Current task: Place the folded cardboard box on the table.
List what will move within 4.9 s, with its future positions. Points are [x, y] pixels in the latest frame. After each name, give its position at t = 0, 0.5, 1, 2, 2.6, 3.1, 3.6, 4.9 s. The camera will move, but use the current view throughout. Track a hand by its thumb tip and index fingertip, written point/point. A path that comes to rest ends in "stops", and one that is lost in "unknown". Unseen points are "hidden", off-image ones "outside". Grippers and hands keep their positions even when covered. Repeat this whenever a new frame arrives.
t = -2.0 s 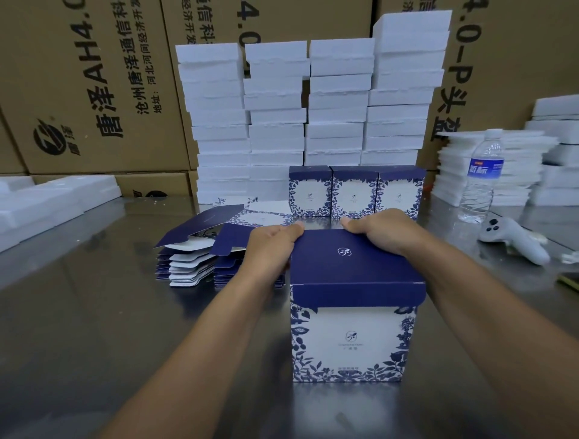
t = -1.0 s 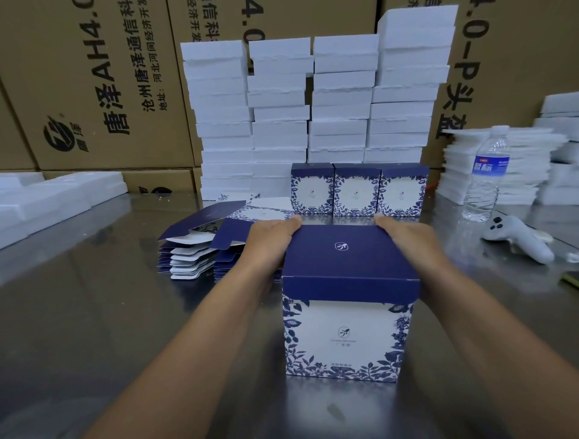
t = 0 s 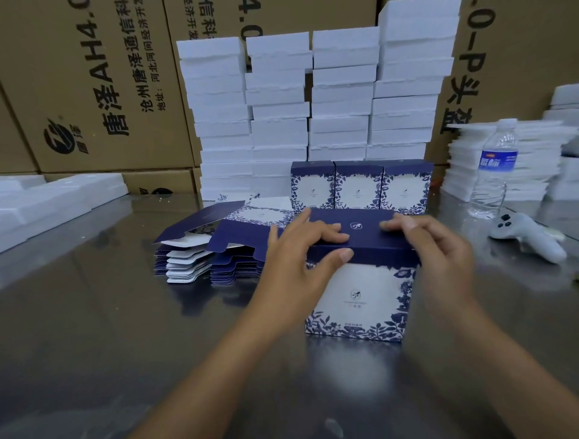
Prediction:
left hand: [348, 249]/[348, 242] [351, 242]/[350, 240] [338, 241]/[339, 238] [318, 242]/[323, 225] [313, 239]/[327, 232] [312, 245]/[322, 234] [318, 252]/[323, 235] unknown
right hand: [399, 216]/[384, 222] [366, 241]/[371, 238] [368, 242]/[367, 239] [382, 240]/[377, 239] [394, 236]/[383, 231] [411, 240]/[399, 233] [406, 243]/[405, 233] unknown

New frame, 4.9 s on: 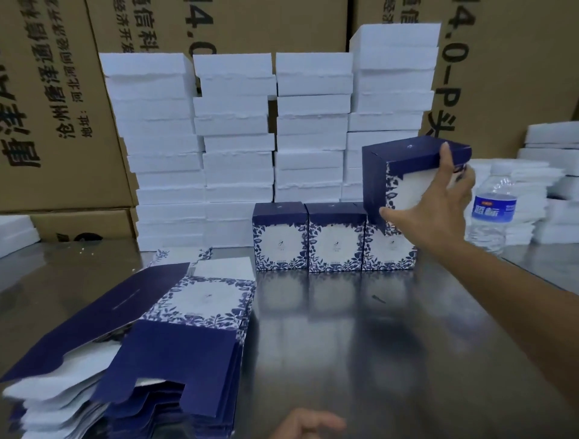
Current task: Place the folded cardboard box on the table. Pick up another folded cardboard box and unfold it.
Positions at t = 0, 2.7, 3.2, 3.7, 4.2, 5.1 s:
navy and white floral carton blank: [158, 310] hidden [355, 326] [347, 359] [342, 369] [326, 408]

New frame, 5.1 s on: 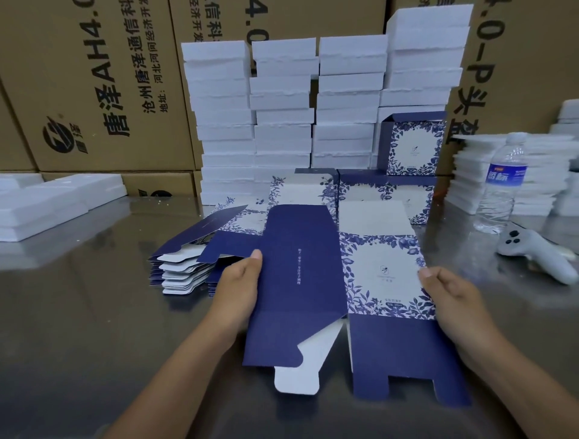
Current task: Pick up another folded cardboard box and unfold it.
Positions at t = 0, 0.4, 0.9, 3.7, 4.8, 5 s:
navy and white floral carton blank: [343, 279] [345, 290] [342, 300] [356, 317] [367, 321] [360, 318]
left hand: [261, 251]/[276, 278] [263, 259]/[258, 286] [258, 256]/[254, 280] [341, 306]/[325, 273] [272, 254]/[266, 283] [264, 253]/[257, 280]
right hand: [418, 269]/[409, 285] [422, 267]/[410, 287] [416, 273]/[403, 286] [444, 247]/[404, 263] [427, 263]/[409, 275] [419, 261]/[405, 282]

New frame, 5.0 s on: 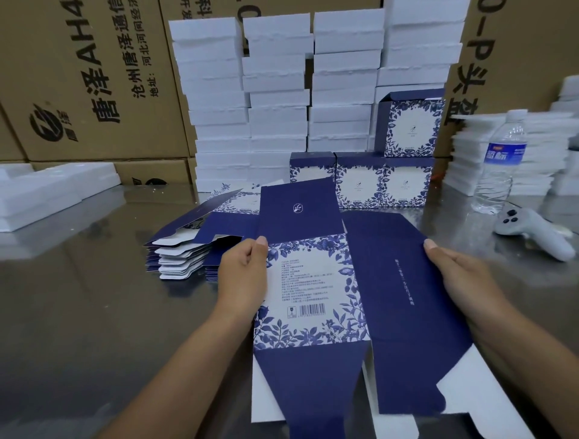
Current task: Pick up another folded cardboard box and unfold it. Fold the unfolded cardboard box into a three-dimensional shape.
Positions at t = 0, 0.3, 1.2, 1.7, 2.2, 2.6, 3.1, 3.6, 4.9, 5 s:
navy and white floral carton blank: [358, 297] [358, 283] [353, 265] [344, 256] [351, 249] [344, 244] [341, 232] [342, 236] [328, 239] [329, 239]
left hand: [261, 236]/[254, 262] [257, 233]/[266, 257] [262, 232]/[281, 251] [252, 232]/[261, 255] [264, 237]/[269, 258] [259, 236]/[267, 246] [256, 235]/[269, 256] [272, 239]/[283, 239] [318, 270]/[299, 242] [324, 266]/[303, 239]
right hand: [417, 240]/[403, 261] [417, 247]/[406, 272] [423, 246]/[410, 268] [416, 244]/[401, 266] [425, 241]/[410, 263] [419, 251]/[414, 276] [418, 245]/[408, 269] [407, 259]/[405, 258] [376, 263]/[371, 272] [388, 254]/[379, 269]

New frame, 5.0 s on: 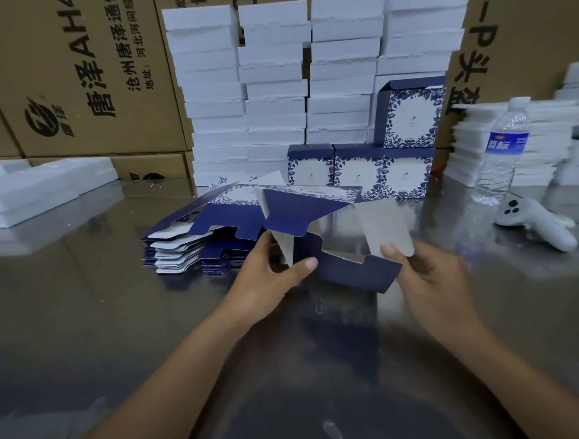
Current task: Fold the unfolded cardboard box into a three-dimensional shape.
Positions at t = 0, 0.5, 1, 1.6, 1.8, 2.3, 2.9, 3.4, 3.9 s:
navy and white floral carton blank: [326, 231] [334, 234] [339, 227] [332, 221] [341, 220] [343, 225] stops
left hand: [321, 258]/[300, 231] [295, 244]/[297, 259] [299, 247]/[293, 243] [297, 250]/[294, 248] [309, 253]/[298, 245] [321, 265]/[308, 255] [337, 270]/[333, 265] [346, 277]/[344, 275] [330, 264]/[324, 262]
right hand: [385, 245]/[377, 261] [403, 235]/[390, 250] [386, 249]/[379, 258] [365, 254]/[377, 269] [379, 250]/[374, 286] [375, 259]/[376, 280] [352, 265]/[355, 290] [342, 269]/[349, 297] [351, 269]/[358, 292]

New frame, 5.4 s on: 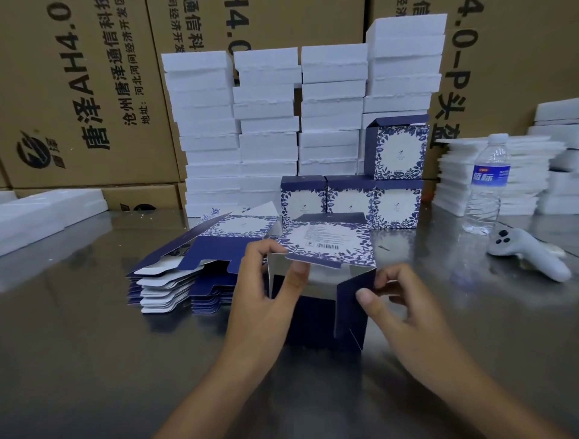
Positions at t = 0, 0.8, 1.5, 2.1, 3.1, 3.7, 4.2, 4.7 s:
navy and white floral carton blank: [323, 281] [336, 283] [336, 279] [333, 275] [356, 289] [359, 291] stops
left hand: [310, 261]/[295, 249] [334, 271]/[309, 253] [326, 284]/[308, 254] [320, 274]/[303, 252] [343, 289]/[323, 250] [328, 291]/[301, 301] [315, 282]/[290, 309] [311, 275]/[289, 310]
right hand: [355, 291]/[371, 294] [371, 297]/[397, 325] [359, 311]/[390, 337] [363, 319]/[377, 333] [364, 285]/[381, 243] [412, 261]/[382, 257] stops

